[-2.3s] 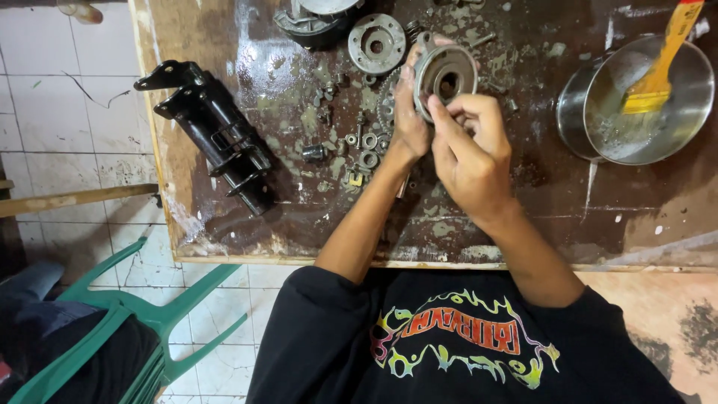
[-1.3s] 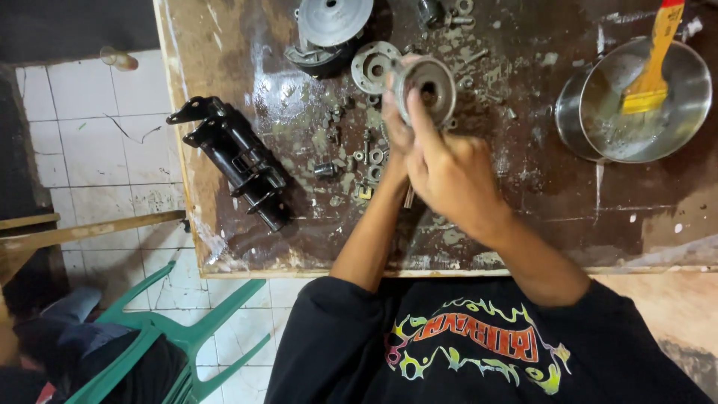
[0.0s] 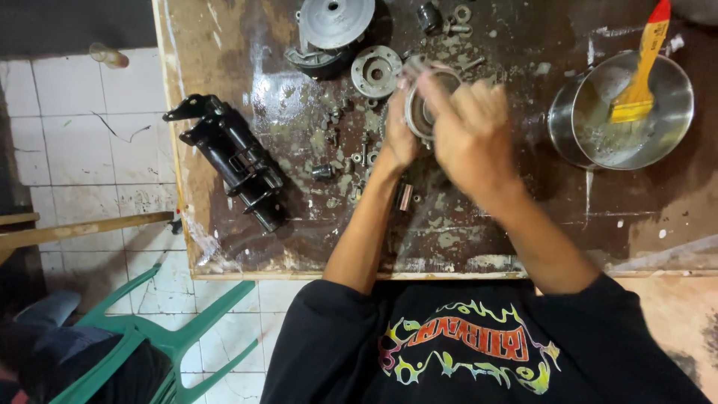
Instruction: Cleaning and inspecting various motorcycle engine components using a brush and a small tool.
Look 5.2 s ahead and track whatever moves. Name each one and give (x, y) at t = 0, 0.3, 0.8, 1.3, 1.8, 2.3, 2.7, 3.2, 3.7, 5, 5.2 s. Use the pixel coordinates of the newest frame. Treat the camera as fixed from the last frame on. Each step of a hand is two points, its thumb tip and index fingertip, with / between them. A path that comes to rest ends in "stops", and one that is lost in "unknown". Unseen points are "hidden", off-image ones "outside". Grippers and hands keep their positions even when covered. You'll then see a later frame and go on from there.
folded strip of sandpaper: (414, 72) (423, 63) (417, 71) (410, 84) (394, 109) (395, 101) (415, 66) (402, 97) (390, 123) (458, 81) (443, 94)
left hand: (403, 90)/(425, 84) (402, 83)/(439, 78) (394, 83)/(439, 78) (398, 91)/(436, 76) (400, 91)/(435, 73) (394, 86)/(425, 66) (397, 89)/(438, 82) (400, 86)/(432, 75) (405, 82)/(435, 78) (421, 98)/(449, 71) (410, 103)/(437, 71)
right hand: (439, 104)/(425, 79) (442, 103)/(424, 82) (438, 104)/(422, 83) (434, 102)/(423, 85) (430, 111)/(412, 93) (426, 111)/(410, 94) (446, 92)/(426, 75) (435, 107)/(418, 91) (424, 125)/(405, 110) (470, 92)/(474, 83) (447, 116)/(449, 112)

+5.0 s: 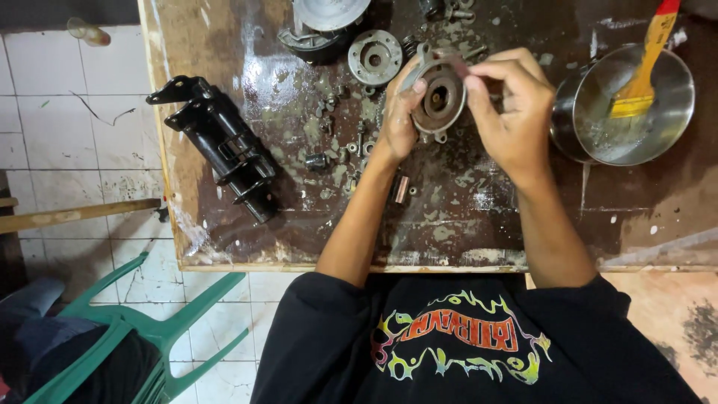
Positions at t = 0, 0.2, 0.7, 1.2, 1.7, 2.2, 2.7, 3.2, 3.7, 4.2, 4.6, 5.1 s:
round metal motor end cover: (435, 97) (420, 93) (428, 90) (429, 84) (412, 74) (427, 76) (425, 72) (426, 90) (426, 95) (407, 74) (428, 69) (424, 83)
yellow paintbrush with red tip: (644, 71) (644, 71) (644, 71) (648, 73) (694, 100) (566, 60) (527, 97) (520, 46) (528, 99) (505, 152) (505, 125) (520, 100)
folded strip of sandpaper: (459, 66) (443, 81) (458, 106) (497, 115) stops
left hand: (420, 84)/(448, 57) (407, 89)/(436, 56) (421, 89)/(438, 49) (410, 55)/(435, 54) (371, 55)/(446, 52) (398, 62)/(433, 26) (402, 56)/(422, 36) (397, 58)/(437, 47) (398, 50)/(431, 54) (372, 47)/(391, 31) (432, 73)/(399, 11) (383, 51)/(428, 27)
right hand: (471, 79)/(475, 69) (445, 104)/(448, 100) (466, 114)/(469, 114) (615, 82)/(650, 75) (653, 105)/(652, 101) (511, 73)/(533, 45) (459, 100)/(469, 71) (458, 63)/(468, 38) (468, 85)/(476, 71) (426, 137)/(434, 118) (452, 111)/(460, 91) (444, 92)/(451, 70)

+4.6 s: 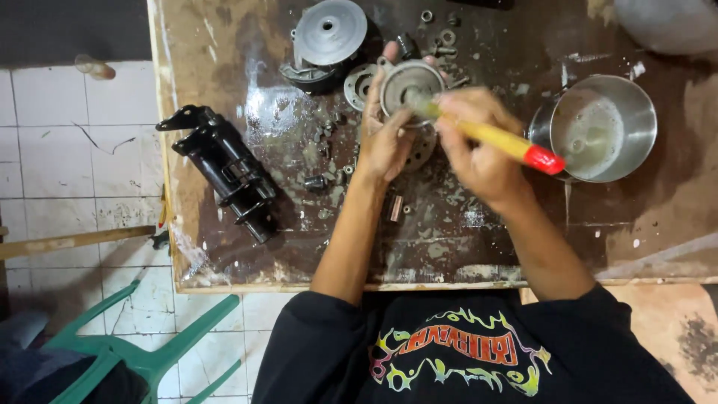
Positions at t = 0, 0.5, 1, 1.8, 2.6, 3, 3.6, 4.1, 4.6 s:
round metal motor end cover: (412, 93) (409, 106) (399, 104) (397, 98) (391, 94) (398, 98) (404, 106) stops
yellow paintbrush with red tip: (479, 130) (492, 105) (474, 129) (442, 180) (436, 172) (430, 176) (477, 93) (509, 78) (522, 78)
left hand: (416, 97)/(383, 44) (371, 78)/(410, 57) (362, 86)/(408, 75) (360, 88)/(409, 80) (346, 80)/(399, 69) (363, 92)/(405, 83) (374, 79)/(423, 104) (371, 77)/(427, 89) (368, 85)/(410, 81)
right hand: (435, 128)/(441, 110) (427, 111)/(432, 91) (423, 118)/(425, 104) (403, 143)/(404, 138) (397, 153)/(396, 141) (398, 147)/(395, 145) (439, 78)/(438, 61) (455, 73)/(464, 54) (463, 71)/(474, 60)

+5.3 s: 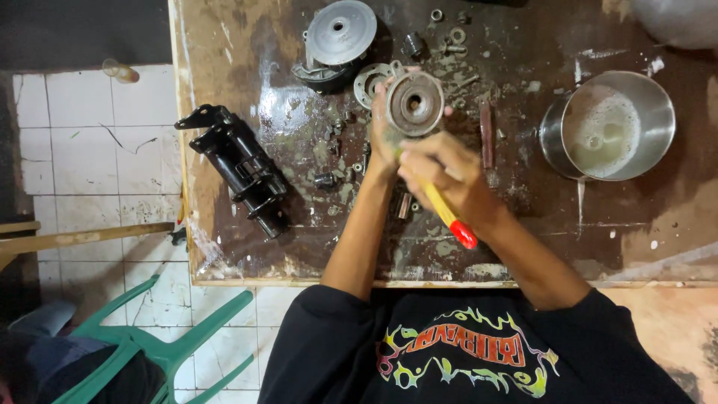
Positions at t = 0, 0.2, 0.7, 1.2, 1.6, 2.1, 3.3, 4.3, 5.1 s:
round metal motor end cover: (415, 103) (417, 105) (427, 110) (427, 115) (421, 109) (408, 105) (420, 114) (410, 97) (420, 109)
yellow paintbrush with red tip: (430, 191) (483, 139) (506, 121) (546, 117) (520, 152) (506, 115) (500, 126) (643, 115) (643, 115)
folded strip of sandpaper: (486, 134) hidden hidden hidden hidden hidden hidden (484, 125) (468, 140)
left hand: (374, 85)/(419, 74) (375, 85)/(419, 72) (386, 85)/(438, 68) (407, 102)/(415, 84) (390, 94)/(407, 81) (369, 90)/(397, 76) (389, 90)/(422, 86) (380, 81)/(421, 70) (415, 97)/(420, 76)
right hand: (406, 164)/(414, 153) (431, 141)/(439, 122) (456, 113)/(465, 95) (488, 104)/(497, 95) (464, 138)/(470, 129) (445, 112)/(451, 108) (457, 121)/(465, 110) (478, 134)/(497, 127) (471, 128)/(465, 115)

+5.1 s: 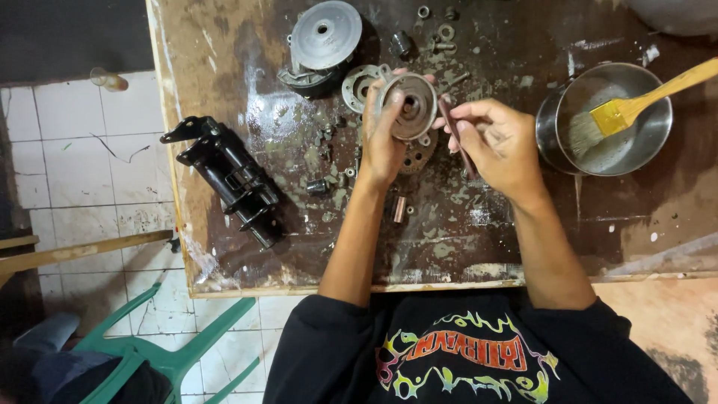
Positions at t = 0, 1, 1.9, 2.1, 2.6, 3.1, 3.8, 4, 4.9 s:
round metal motor end cover: (407, 107) (411, 112) (431, 120) (434, 118) (437, 116) (440, 118) (443, 116) (444, 116) (439, 125)
folded strip of sandpaper: (457, 137) (447, 132) (467, 139) (469, 135) (470, 136) (471, 132) (471, 121) (473, 121) (470, 115)
left hand: (400, 95)/(405, 73) (399, 94)/(413, 76) (429, 106)/(428, 94) (429, 105)/(426, 92) (411, 99)/(431, 80) (411, 100)/(433, 83) (437, 114)/(433, 83) (454, 132)/(431, 83) (398, 104)/(435, 91)
right hand: (460, 125)/(453, 111) (436, 148)/(441, 126) (445, 146)/(453, 122) (442, 143)/(458, 116) (448, 137)/(465, 102) (466, 131)/(476, 106) (469, 122)/(480, 144) (476, 115)/(486, 141) (468, 116)/(474, 142)

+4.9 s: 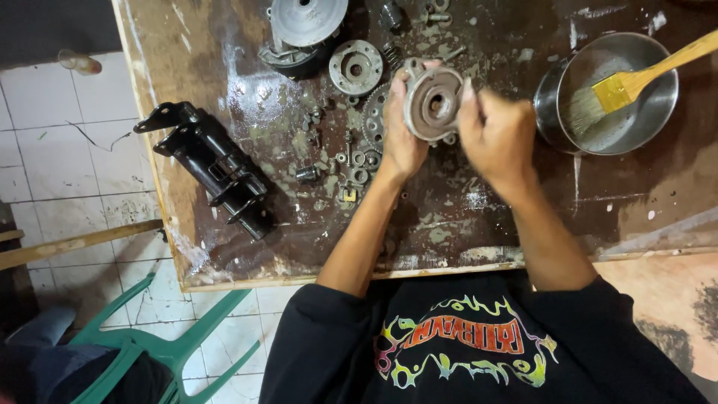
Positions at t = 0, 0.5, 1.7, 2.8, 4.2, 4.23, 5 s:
round metal motor end cover: (434, 103) (436, 100) (433, 96) (404, 103) (394, 111) stops
folded strip of sandpaper: (468, 92) (461, 111) (461, 126) (436, 101) (425, 106) stops
left hand: (390, 82)/(430, 65) (392, 77)/(434, 62) (389, 82)/(426, 61) (404, 111)/(391, 76) (388, 112)/(371, 90) (387, 113)/(371, 92) (388, 115)/(367, 95)
right hand: (466, 93)/(472, 121) (461, 101)/(465, 95) (451, 136)/(443, 124) (443, 126)/(435, 112) (431, 123)/(423, 115) (427, 128)/(420, 120) (423, 130)/(420, 121)

